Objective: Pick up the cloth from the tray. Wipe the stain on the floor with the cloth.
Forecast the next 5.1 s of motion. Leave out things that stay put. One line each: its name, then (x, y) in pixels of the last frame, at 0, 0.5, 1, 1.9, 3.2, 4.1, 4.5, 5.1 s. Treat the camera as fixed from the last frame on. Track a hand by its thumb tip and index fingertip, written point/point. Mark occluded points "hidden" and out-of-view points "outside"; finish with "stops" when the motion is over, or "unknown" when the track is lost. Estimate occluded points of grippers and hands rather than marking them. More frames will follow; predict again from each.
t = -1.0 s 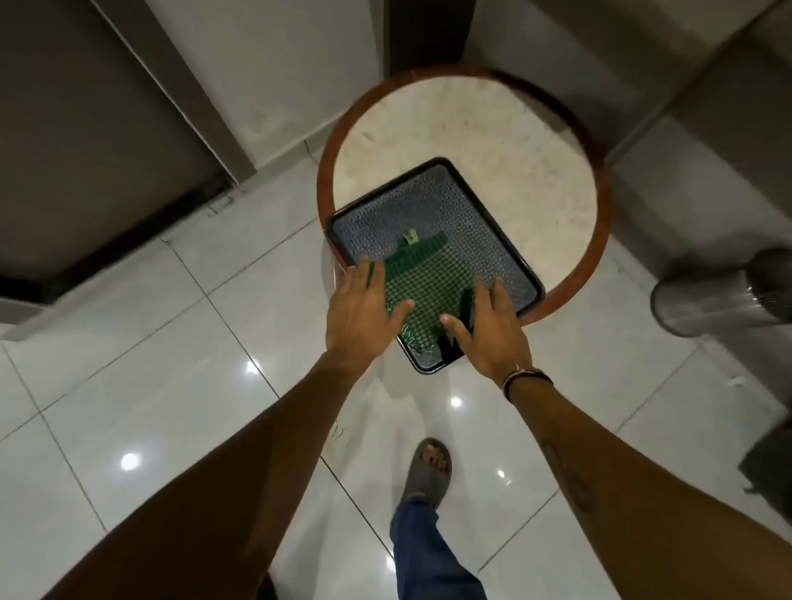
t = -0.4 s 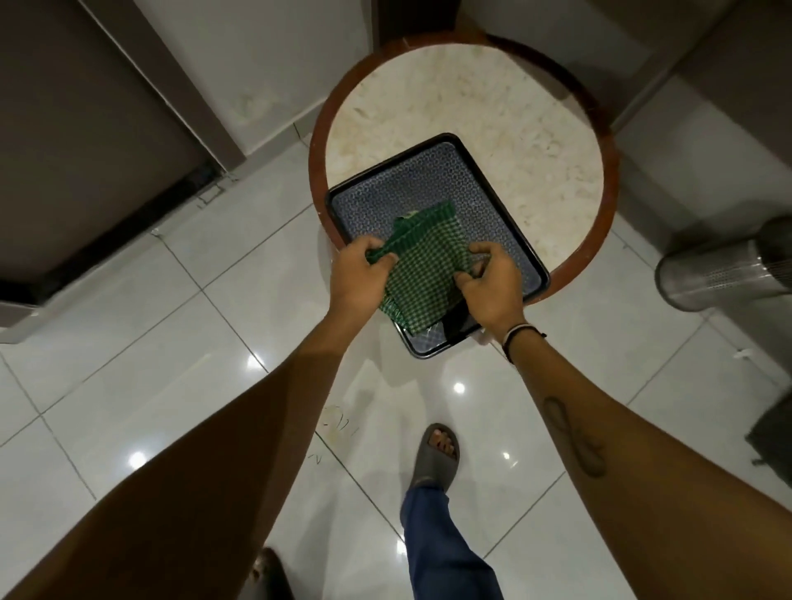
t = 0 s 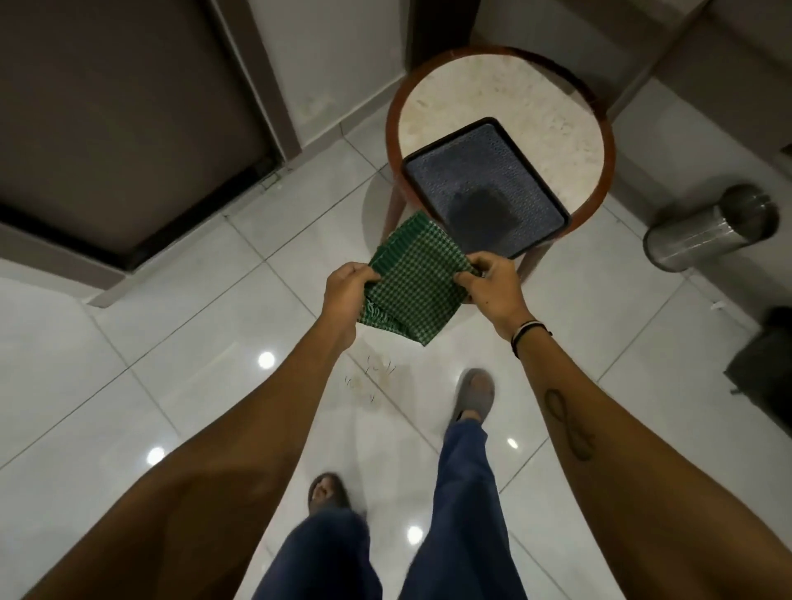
green checkered cloth: (416, 280) (354, 454) (367, 473) (387, 440) (394, 395) (395, 368) (394, 356) (367, 357)
left hand: (377, 279)/(378, 276) (320, 437)/(327, 443) (342, 482)/(343, 478) (353, 441)/(343, 414) (346, 416)/(329, 391) stops
right hand: (460, 278)/(455, 276) (383, 433)/(387, 419) (393, 467)/(390, 460) (372, 445)/(375, 420) (380, 392)/(392, 372) (381, 364)/(399, 348) (380, 350)/(399, 335) (351, 359)/(362, 337)

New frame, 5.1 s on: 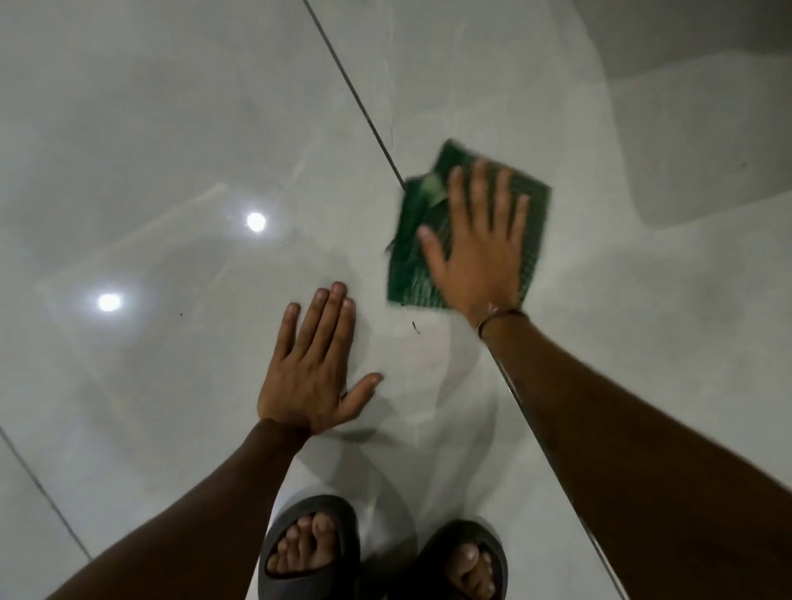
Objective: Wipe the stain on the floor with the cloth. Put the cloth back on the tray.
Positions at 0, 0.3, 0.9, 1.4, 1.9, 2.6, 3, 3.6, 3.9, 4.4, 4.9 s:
green checkered cloth: (468, 230) (534, 237) (494, 193) (434, 246) (350, 171) (315, 275) (411, 195) (500, 294) (461, 387) outside hidden
left hand: (371, 367)/(338, 297) (374, 367)/(339, 297) (374, 370)/(340, 296) (376, 370)/(322, 293) (291, 342)/(185, 270) (314, 360)/(230, 282) (315, 362)/(240, 282) (433, 346)/(395, 276) (447, 372)/(409, 342) (786, 463)/outside unknown
right hand: (422, 225)/(465, 172) (502, 215)/(558, 184) (452, 174)/(503, 141) (380, 247)/(407, 186) (292, 170)/(317, 109) (269, 305)/(256, 239) (354, 207)/(382, 141) (454, 297)/(489, 244) (478, 402)/(531, 367) outside unknown

